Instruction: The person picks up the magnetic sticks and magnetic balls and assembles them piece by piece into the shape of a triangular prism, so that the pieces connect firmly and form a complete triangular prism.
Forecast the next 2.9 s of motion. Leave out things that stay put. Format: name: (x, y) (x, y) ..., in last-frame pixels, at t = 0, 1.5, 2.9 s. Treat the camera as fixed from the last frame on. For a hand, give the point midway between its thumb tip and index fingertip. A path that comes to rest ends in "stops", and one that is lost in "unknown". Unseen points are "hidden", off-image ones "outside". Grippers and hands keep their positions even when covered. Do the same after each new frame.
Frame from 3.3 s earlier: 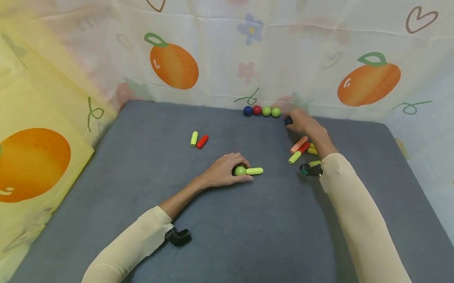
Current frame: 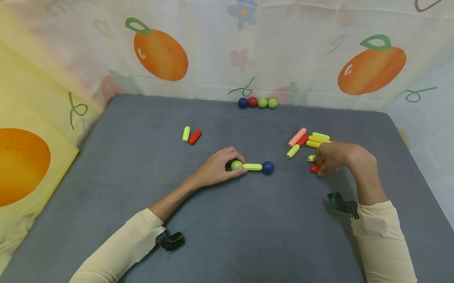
red magnetic stick: (316, 169) (267, 157) (266, 155)
green magnetic ball: (272, 103) (272, 103) (279, 113)
right hand: (316, 173) (259, 149) (271, 113)

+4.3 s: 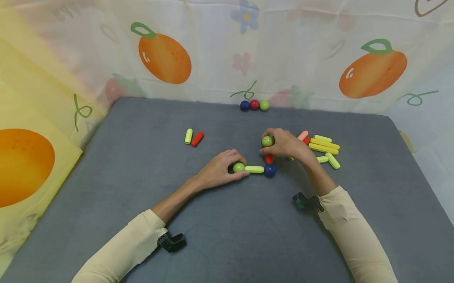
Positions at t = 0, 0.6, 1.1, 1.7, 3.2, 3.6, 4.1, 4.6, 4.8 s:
red magnetic stick: (269, 159) (269, 160) (269, 160) (270, 160) (257, 161) (258, 161) (260, 157) stops
green magnetic ball: (267, 141) (267, 144) (267, 145) (267, 144) (250, 149) (251, 149) (252, 146) stops
red magnetic stick: (197, 139) (197, 139) (214, 145) (237, 152) (244, 157) (243, 160) (246, 157) stops
left hand: (243, 170) (243, 170) (203, 137) (236, 150) (240, 157) (240, 163) (236, 171) stops
right hand: (258, 146) (257, 147) (258, 147) (257, 147) (248, 154) (248, 152) (251, 149) (305, 155) (310, 165)

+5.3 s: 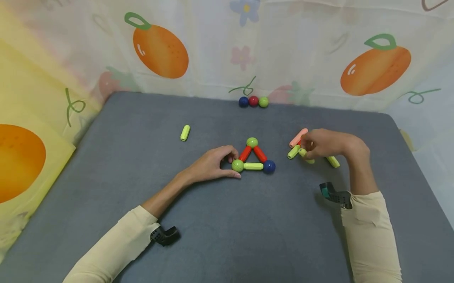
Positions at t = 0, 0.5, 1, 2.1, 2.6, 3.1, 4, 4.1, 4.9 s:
short lime magnetic stick: (306, 156) (246, 157) (240, 160) (237, 156) stops
short lime magnetic stick: (294, 152) (294, 152) (294, 152) (294, 152) (302, 160) (299, 154) (295, 145) (296, 144) (273, 159)
right hand: (301, 156) (244, 158) (234, 162) (265, 146) (291, 158) unknown

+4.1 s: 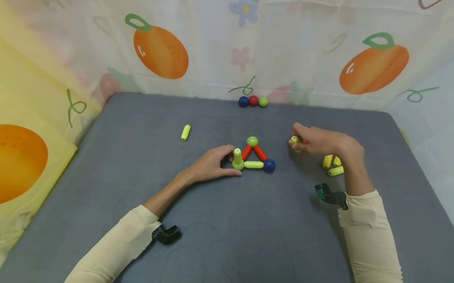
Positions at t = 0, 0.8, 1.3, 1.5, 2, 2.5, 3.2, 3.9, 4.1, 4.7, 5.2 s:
short lime magnetic stick: (295, 142) (273, 158) stops
green magnetic ball: (263, 101) (263, 101) (263, 101) (263, 101) (270, 110) (272, 126) (277, 150) stops
red magnetic ball: (253, 101) (253, 101) (253, 101) (253, 101) (253, 101) (253, 101) (253, 101) (253, 101) (253, 102) (270, 110) (240, 145)
right hand: (287, 146) (267, 161) (268, 161) (268, 141) (262, 111) (263, 130) (267, 157) (253, 107) (250, 105) (259, 114) (233, 149)

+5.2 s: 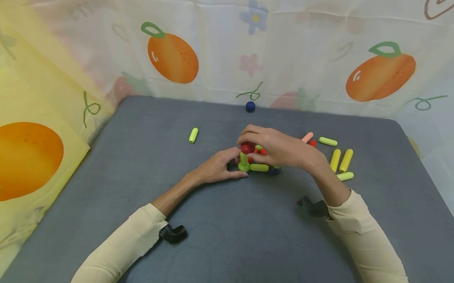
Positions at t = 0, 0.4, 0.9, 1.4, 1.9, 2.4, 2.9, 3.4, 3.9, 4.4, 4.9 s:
red magnetic stick: (313, 144) (313, 144) (313, 144) (313, 144) (319, 150) (314, 152) (277, 138) (264, 151) stops
right hand: (241, 150) (236, 154) (275, 126) (314, 135) (313, 152) (316, 154) (276, 144) (261, 155) (260, 155) (283, 138) (329, 164)

